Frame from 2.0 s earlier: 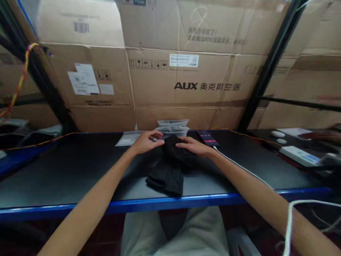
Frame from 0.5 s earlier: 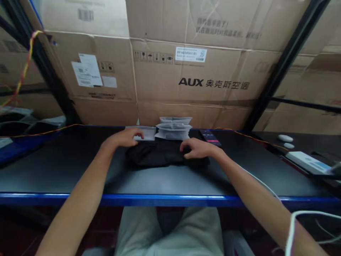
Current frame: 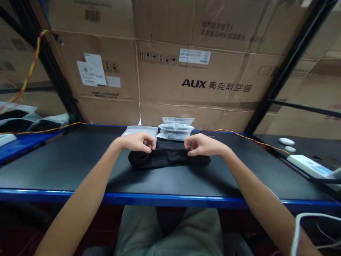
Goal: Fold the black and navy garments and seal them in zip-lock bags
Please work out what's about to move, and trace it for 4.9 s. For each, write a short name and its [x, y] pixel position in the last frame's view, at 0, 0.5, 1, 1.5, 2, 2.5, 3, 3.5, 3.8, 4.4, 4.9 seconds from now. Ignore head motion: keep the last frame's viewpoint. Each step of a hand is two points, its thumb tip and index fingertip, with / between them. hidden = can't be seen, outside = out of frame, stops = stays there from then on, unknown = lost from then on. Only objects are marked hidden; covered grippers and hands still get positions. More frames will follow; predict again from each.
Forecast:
black shorts: [170, 156] [174, 164] [172, 181] [172, 172] stops
frosted zip-lock bag: [177, 122] [177, 122] [177, 122] [177, 122] [171, 129] [172, 139] [171, 137] [147, 128] [142, 130] [137, 131] [137, 131]
frosted zip-lock bag: [176, 128] [176, 128] [176, 128] [176, 128] [176, 128] [176, 128] [176, 128] [176, 128] [178, 127] [173, 138] [168, 127]
left hand: [150, 153]/[152, 153] [160, 154]/[163, 152] [161, 143]/[162, 140] [166, 151]/[167, 148] [172, 137]/[173, 143] [164, 139]/[166, 136] [164, 139]/[166, 136] [154, 129]/[151, 128] [148, 128]/[148, 129] [168, 139]/[161, 136] [162, 134]/[153, 127]
right hand: [191, 157]/[189, 152] [195, 155]/[192, 154] [194, 141]/[192, 140] [188, 140]/[184, 138] [183, 141]/[177, 135] [184, 137]/[182, 131] [181, 137]/[181, 137] [193, 135]/[190, 131] [191, 134]/[189, 125] [174, 161]/[170, 165] [185, 132]/[186, 130]

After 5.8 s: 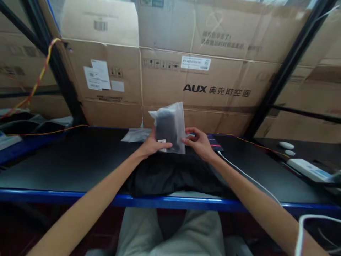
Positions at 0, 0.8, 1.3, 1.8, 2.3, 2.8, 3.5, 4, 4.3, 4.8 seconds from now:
black shorts: [167, 129] [170, 136] [176, 138] [182, 138] [190, 134] [179, 148] [177, 152] [180, 151] [175, 154] [173, 151]
frosted zip-lock bag: [170, 129] [172, 135] [175, 138] [173, 139] [141, 128] stops
left hand: [173, 145]/[167, 126] [173, 141]/[173, 137] [167, 129]/[174, 136] [171, 138]/[168, 134] [157, 129]/[156, 132] [173, 144]/[169, 133] [173, 142]/[166, 144] [166, 142]/[166, 137] [160, 135]/[157, 132] [152, 138]/[153, 138]
right hand: [181, 139]/[184, 132] [181, 140]/[180, 134] [181, 143]/[180, 135] [184, 139]/[183, 136] [193, 130]/[192, 134] unknown

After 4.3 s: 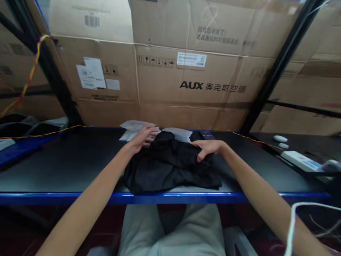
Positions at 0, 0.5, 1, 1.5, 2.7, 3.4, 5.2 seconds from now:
black shorts: [173, 151] [171, 149] [175, 157] [174, 161] [168, 157] [170, 171] [173, 174]
frosted zip-lock bag: [131, 134] [131, 134] [131, 134] [131, 134] [131, 134] [131, 134] [169, 141]
left hand: [158, 133]/[155, 130] [150, 136]/[151, 136] [163, 157]/[159, 154] [162, 156]/[161, 154] [140, 169]/[139, 167] [163, 170]/[166, 152] [162, 139]/[161, 134]
right hand: [198, 162]/[183, 153] [196, 147]/[188, 137] [192, 147]/[192, 146] [191, 155]/[188, 151] [187, 159]/[183, 157] [183, 161]/[179, 150] [175, 144]/[175, 141]

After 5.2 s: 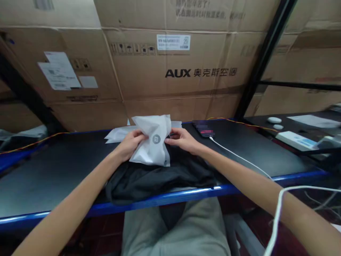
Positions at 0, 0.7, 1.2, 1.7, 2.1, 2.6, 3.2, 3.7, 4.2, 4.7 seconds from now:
black shorts: hidden [167, 132] [158, 139] [158, 140] [162, 142] [165, 140] [161, 141] [161, 152] [160, 158] [162, 163]
frosted zip-lock bag: [153, 140] [137, 128] stops
left hand: [149, 137]/[148, 132] [143, 129]/[139, 137] [155, 140]/[155, 134] [143, 128]/[150, 130] [149, 135]/[147, 129] [147, 143]/[141, 137] [136, 136]/[130, 136] [146, 151]/[142, 148] [128, 155]/[136, 152] [150, 148]/[150, 144]
right hand: [163, 141]/[164, 137] [170, 127]/[173, 126] [167, 137]/[167, 128] [167, 142]/[166, 136] [174, 135]/[171, 127] [182, 122]/[184, 116] [187, 128]/[189, 125] [187, 153]/[179, 146] [193, 153]/[186, 146] [185, 143]/[182, 143]

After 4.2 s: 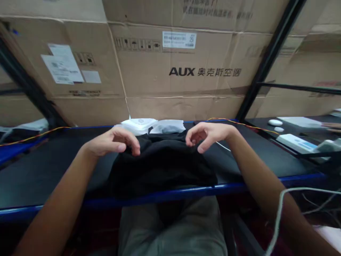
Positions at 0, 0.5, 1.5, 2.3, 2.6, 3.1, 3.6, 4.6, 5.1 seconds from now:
black shorts: [163, 155] [163, 161] [162, 160] [161, 163] [159, 164] [162, 171] stops
navy shorts: hidden hidden hidden hidden hidden hidden [172, 118] [166, 122] [147, 108]
frosted zip-lock bag: [168, 127] [168, 127] [168, 127] [168, 127] [168, 127] [163, 126] [163, 115] [168, 120] [173, 115]
left hand: [131, 150]/[139, 148] [152, 145]/[151, 141] [148, 140]/[143, 141] [145, 158]/[149, 142] [133, 142]/[133, 141] [141, 132]/[140, 132] [148, 117]/[147, 120] [160, 129]/[154, 118] [135, 108]/[133, 111]
right hand: [196, 151]/[188, 144] [187, 142]/[183, 141] [172, 145]/[169, 138] [186, 173]/[165, 147] [190, 173]/[167, 147] [171, 131]/[168, 125] [181, 108]/[178, 108] [176, 116]/[175, 116] [183, 115]/[180, 116]

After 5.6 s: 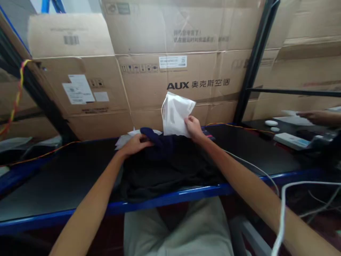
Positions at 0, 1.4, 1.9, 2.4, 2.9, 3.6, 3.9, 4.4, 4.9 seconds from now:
navy shorts: hidden [171, 153] [175, 139] [169, 151] [168, 161] [172, 164] [170, 163] [174, 164] [171, 157]
frosted zip-lock bag: [177, 115] [137, 133] stops
right hand: [185, 118]/[183, 119] [167, 137]/[169, 138] [179, 114]/[181, 118] [194, 115]/[193, 121] [181, 152]/[180, 147] [182, 156]/[179, 150] [184, 149]/[183, 147] [177, 143]/[177, 141] [184, 138]/[180, 133]

